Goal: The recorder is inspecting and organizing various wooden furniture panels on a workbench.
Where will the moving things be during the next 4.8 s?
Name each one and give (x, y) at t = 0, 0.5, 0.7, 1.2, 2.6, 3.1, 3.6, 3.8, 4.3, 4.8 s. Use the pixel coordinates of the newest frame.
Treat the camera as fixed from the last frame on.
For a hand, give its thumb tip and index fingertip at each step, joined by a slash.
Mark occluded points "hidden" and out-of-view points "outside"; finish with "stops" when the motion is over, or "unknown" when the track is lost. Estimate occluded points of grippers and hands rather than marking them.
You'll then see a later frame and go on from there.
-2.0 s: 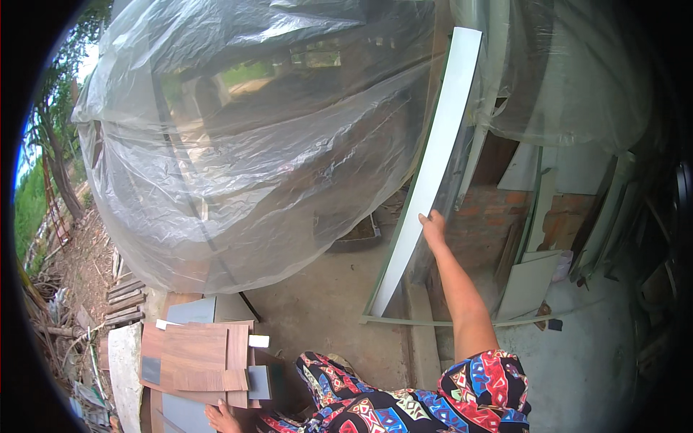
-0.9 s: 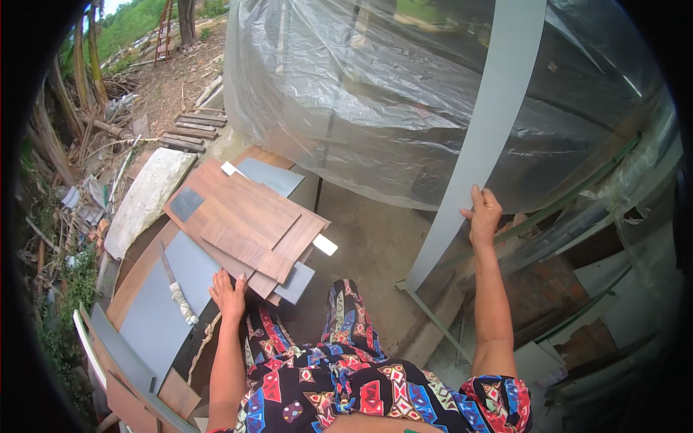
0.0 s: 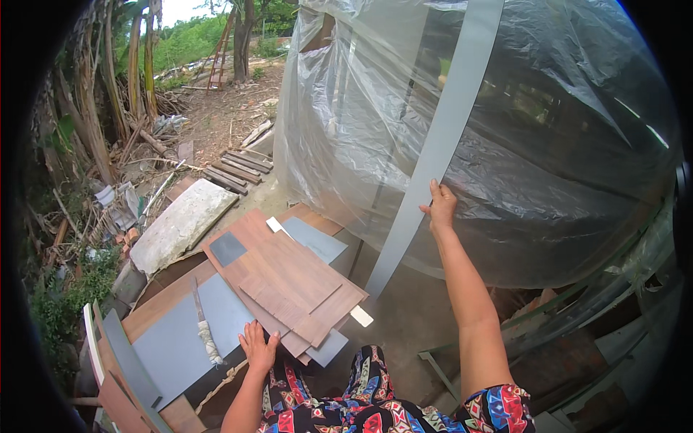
long light gray strip: (442, 146) (416, 156) (416, 158) (421, 170) (405, 171) stops
small narrow wooden block: (284, 315) (284, 315) (284, 315) (284, 315) (284, 315) (275, 305) (269, 295) (260, 282) (263, 283) (275, 279)
right hand: (433, 179)/(426, 190) (411, 194)/(409, 208) (413, 192)/(410, 204) (418, 191)/(417, 195) (312, 305)/(313, 283) (292, 329)/(287, 304) (281, 310)/(274, 293) (269, 296)/(262, 279) (270, 294)/(265, 277) (286, 292)/(279, 275)

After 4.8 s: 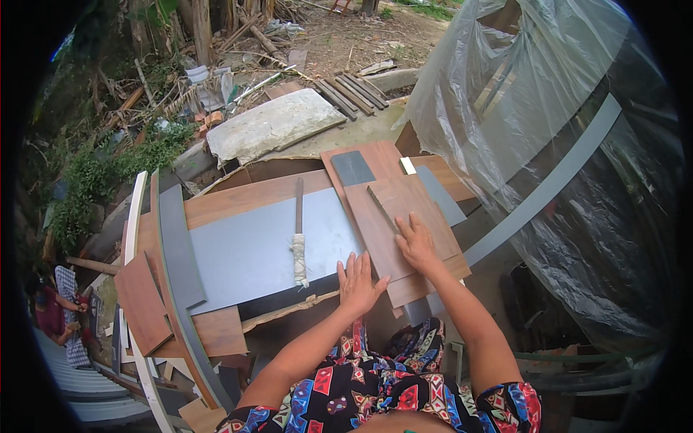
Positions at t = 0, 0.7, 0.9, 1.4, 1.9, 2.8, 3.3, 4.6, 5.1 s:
small narrow wooden block: (401, 222) (403, 208) (406, 222) (419, 220) (418, 197) (429, 199) (434, 212) (443, 241) (432, 252)
left hand: (387, 279)/(362, 254) (388, 278)/(372, 249) (387, 277)/(372, 249) (391, 274)/(380, 246) (390, 275)/(378, 247) (390, 276)/(379, 248) (391, 274)/(378, 246) (392, 267)/(376, 239) (392, 267)/(371, 235)
right hand: (398, 238)/(399, 218) (388, 216)/(393, 196) (396, 234)/(400, 214) (408, 233)/(412, 213) (403, 203)/(410, 185) (416, 208)/(421, 191) (421, 215)/(431, 198) (423, 252)/(438, 233) (418, 266)/(429, 243)

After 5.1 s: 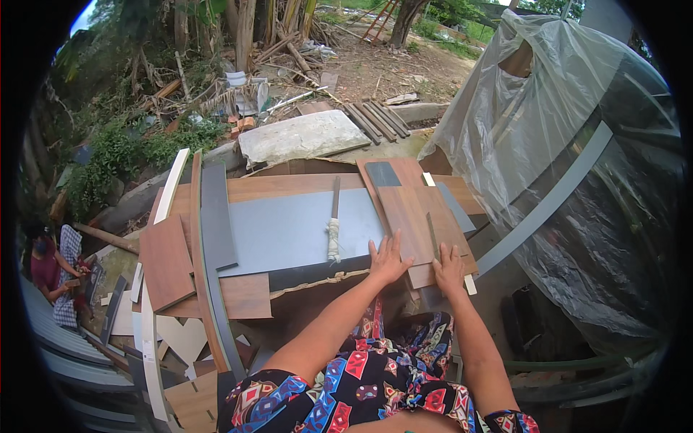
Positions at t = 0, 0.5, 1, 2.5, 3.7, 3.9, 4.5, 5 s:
small narrow wooden block: (447, 248) (439, 240) (426, 228) (407, 239) (426, 241) (436, 248) (441, 213) (453, 233)
left hand: (411, 259)/(396, 230) (411, 262)/(392, 233) (412, 265)/(393, 236) stops
right hand: (434, 262)/(444, 243) (429, 254)/(437, 236) (410, 221)/(417, 206) (400, 239)/(400, 224) (419, 252)/(422, 235) (431, 264)/(433, 246) (431, 215)/(435, 203) (445, 241)/(452, 226)

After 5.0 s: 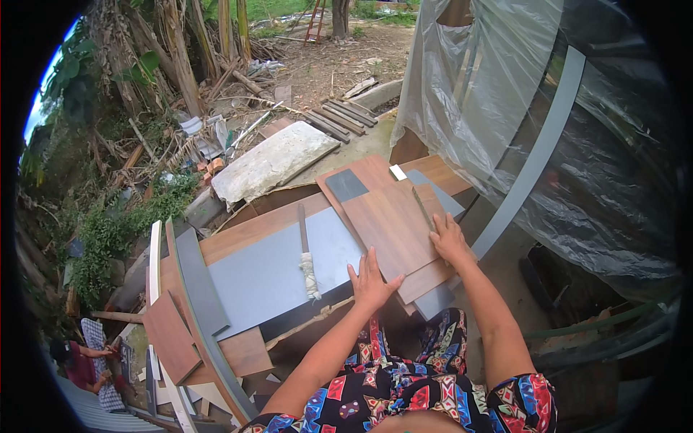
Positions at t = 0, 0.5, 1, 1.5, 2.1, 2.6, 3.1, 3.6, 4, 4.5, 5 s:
small narrow wooden block: (439, 222) (442, 226) (386, 221) (393, 249) (380, 222) (415, 245) (399, 213) (425, 226) (431, 222) (418, 201) (433, 216)
right hand: (431, 234)/(436, 215) (437, 239)/(441, 221) (380, 228)/(381, 211) (399, 265)/(393, 249) (374, 230)/(372, 216) (417, 262)/(413, 244) (392, 218)/(391, 205) (420, 237)/(418, 221) (429, 233)/(428, 218) (410, 205)/(411, 192) (425, 221)/(431, 207)

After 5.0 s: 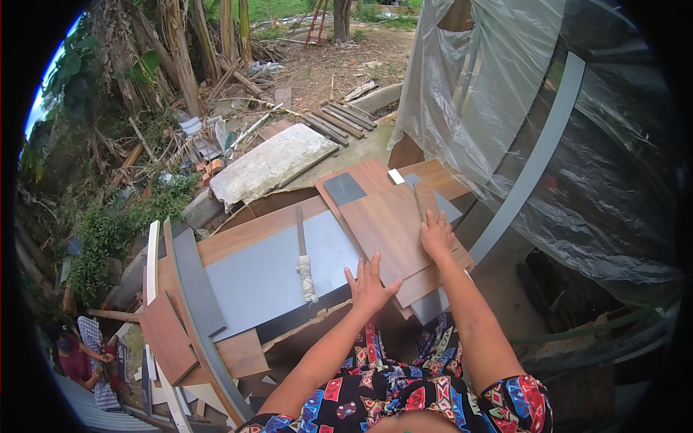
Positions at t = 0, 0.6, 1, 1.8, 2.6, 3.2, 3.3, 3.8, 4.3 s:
small narrow wooden block: (432, 221) (433, 238) (405, 253) (424, 223) (398, 243) (398, 243) (399, 242) (395, 243) (326, 288)
right hand: (423, 226)/(430, 212) (423, 247)/(428, 230) (404, 268)/(400, 250) (412, 234)/(418, 217) (394, 263)/(395, 241) (395, 262)/(397, 240) (395, 262)/(397, 240) (395, 260)/(399, 239) (341, 308)/(338, 286)

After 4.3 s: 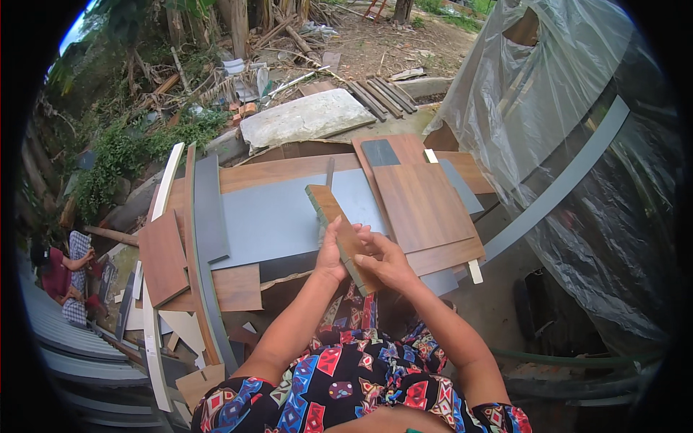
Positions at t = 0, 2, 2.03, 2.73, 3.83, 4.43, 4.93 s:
small narrow wooden block: (343, 238) (286, 249) stops
square wood-grain panel: (423, 206) (420, 205) (419, 205) (420, 184) (483, 193) (443, 215) (428, 235)
left hand: (335, 218)/(357, 226) (400, 234)/(390, 234) (401, 234)/(392, 234) (430, 211)/(429, 216) (385, 255)/(391, 246) (408, 244)/(407, 233) (399, 246)/(394, 229)
right hand: (357, 258)/(358, 237) (441, 244)/(466, 223) (441, 244)/(465, 223) (449, 229)/(452, 211) (509, 224)/(511, 215) (475, 240)/(472, 235) (485, 254)/(482, 252)

